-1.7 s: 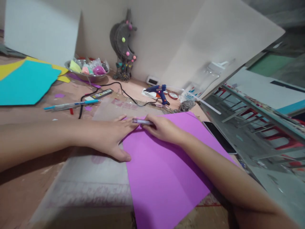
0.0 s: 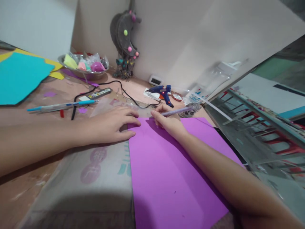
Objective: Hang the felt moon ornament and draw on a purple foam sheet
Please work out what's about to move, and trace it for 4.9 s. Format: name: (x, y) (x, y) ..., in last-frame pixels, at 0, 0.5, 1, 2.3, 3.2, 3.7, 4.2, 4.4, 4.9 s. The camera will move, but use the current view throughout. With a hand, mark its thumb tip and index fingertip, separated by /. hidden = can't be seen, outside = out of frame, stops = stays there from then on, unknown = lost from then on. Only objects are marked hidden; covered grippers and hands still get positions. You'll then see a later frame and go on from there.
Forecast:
lavender mechanical pencil: (174, 112) (174, 114) (174, 114) (176, 117) (177, 129) (170, 135) (174, 117) stops
small gray eraser: hidden hidden hidden hidden (159, 123) (153, 126) (159, 110) hidden hidden
right hand: (150, 111)/(156, 115) (153, 115)/(161, 118) (153, 115)/(161, 119) (154, 118)/(163, 122) (157, 122)/(158, 120) (152, 126)/(153, 125) (161, 106)/(162, 109) (172, 99)/(156, 111) (150, 115)/(159, 117)

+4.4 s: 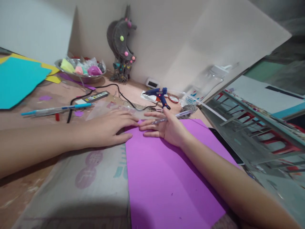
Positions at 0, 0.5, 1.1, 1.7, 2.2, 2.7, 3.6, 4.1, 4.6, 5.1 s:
lavender mechanical pencil: (171, 117) (170, 119) (169, 117) (168, 117) (169, 116) (173, 119) (176, 130) (171, 132) (165, 130) (178, 117)
small gray eraser: hidden hidden hidden hidden hidden (153, 113) (151, 127) (149, 126) (148, 121) (153, 115)
left hand: (132, 134)/(138, 128) (131, 134)/(137, 127) (132, 134)/(137, 126) (131, 135)/(137, 126) (131, 134)/(137, 126) (131, 134)/(137, 127) (132, 134)/(137, 127) (131, 134)/(137, 127) (131, 134)/(137, 127) (170, 174)/(166, 162)
right hand: (166, 101)/(152, 113) (146, 117)/(155, 119) (148, 118)/(157, 121) (146, 118)/(156, 121) (148, 119)/(157, 122) (149, 120)/(158, 124) (151, 125)/(151, 125) (148, 126)/(148, 125) (149, 120)/(149, 120) (166, 101)/(159, 108)

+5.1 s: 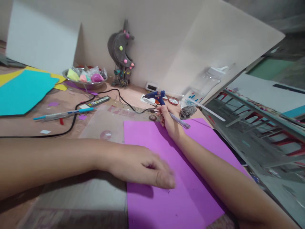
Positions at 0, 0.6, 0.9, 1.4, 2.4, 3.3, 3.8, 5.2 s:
lavender mechanical pencil: (175, 118) (168, 118) (166, 118) (166, 118) (168, 119) (167, 120) (170, 124) (164, 123)
left hand: (165, 172)/(164, 161) (127, 131)/(134, 127) stops
right hand: (163, 103)/(157, 111) (148, 119)/(156, 121) (148, 120)/(155, 121) (147, 120)/(154, 121) (149, 120)/(156, 122) (148, 121)/(155, 123) (149, 126)/(157, 129) (155, 112)/(154, 113)

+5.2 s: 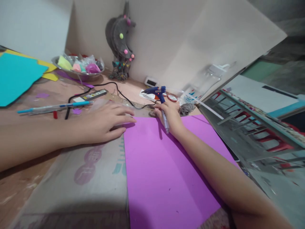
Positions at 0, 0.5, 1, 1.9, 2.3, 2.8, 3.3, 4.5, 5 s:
lavender mechanical pencil: (164, 120) (176, 132) (172, 138) (173, 144) (170, 145) (171, 144) (173, 142) (172, 144) (173, 142)
small gray eraser: (152, 114) (152, 128) (147, 130) (149, 111) stops
right hand: (155, 108)/(154, 109) (149, 130)/(149, 128) (144, 129)/(147, 129) (137, 145)/(152, 147) (136, 145)/(151, 148) (139, 143)/(152, 147) (142, 141)/(155, 146) (139, 144)/(153, 146) (142, 142)/(155, 145)

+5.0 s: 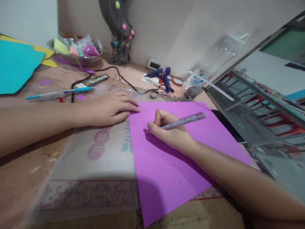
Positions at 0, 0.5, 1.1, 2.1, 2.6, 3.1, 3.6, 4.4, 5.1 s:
lavender mechanical pencil: (178, 123) (180, 121) (172, 105) (178, 133) (171, 143) (169, 149) (174, 148) (172, 126) (175, 128)
small gray eraser: (153, 95) (153, 95) (153, 95) (150, 128) (145, 133) (144, 133) (146, 135) (154, 113) (148, 101)
left hand: (131, 113)/(139, 113) (131, 112)/(139, 113) (134, 116)/(140, 113) stops
right hand: (147, 124)/(160, 127) (149, 122)/(162, 125) (159, 97)/(157, 98) (148, 129)/(147, 128) (148, 131)/(144, 132) (148, 133)/(143, 133) (148, 136)/(143, 137) (153, 114)/(151, 113) (139, 128)/(149, 130)

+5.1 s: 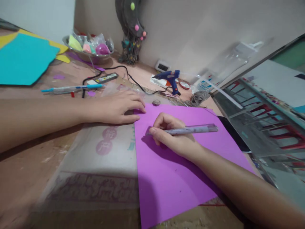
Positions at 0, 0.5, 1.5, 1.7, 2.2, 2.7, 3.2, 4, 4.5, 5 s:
lavender mechanical pencil: (184, 131) (181, 129) (183, 129) (181, 129) (184, 128) (184, 128) (186, 126) (176, 112) (190, 145) (172, 155)
small gray eraser: (156, 102) (156, 102) (156, 102) (156, 102) (156, 102) (156, 102) (156, 102) (156, 102) (157, 133) (147, 136)
right hand: (148, 129)/(157, 131) (144, 128)/(160, 132) (149, 127)/(163, 131) (147, 128)/(161, 131) (150, 127)/(163, 131) (150, 126)/(163, 130) (152, 124)/(165, 129) (160, 101)/(156, 101) (157, 131)/(155, 130) (152, 137)/(145, 139)

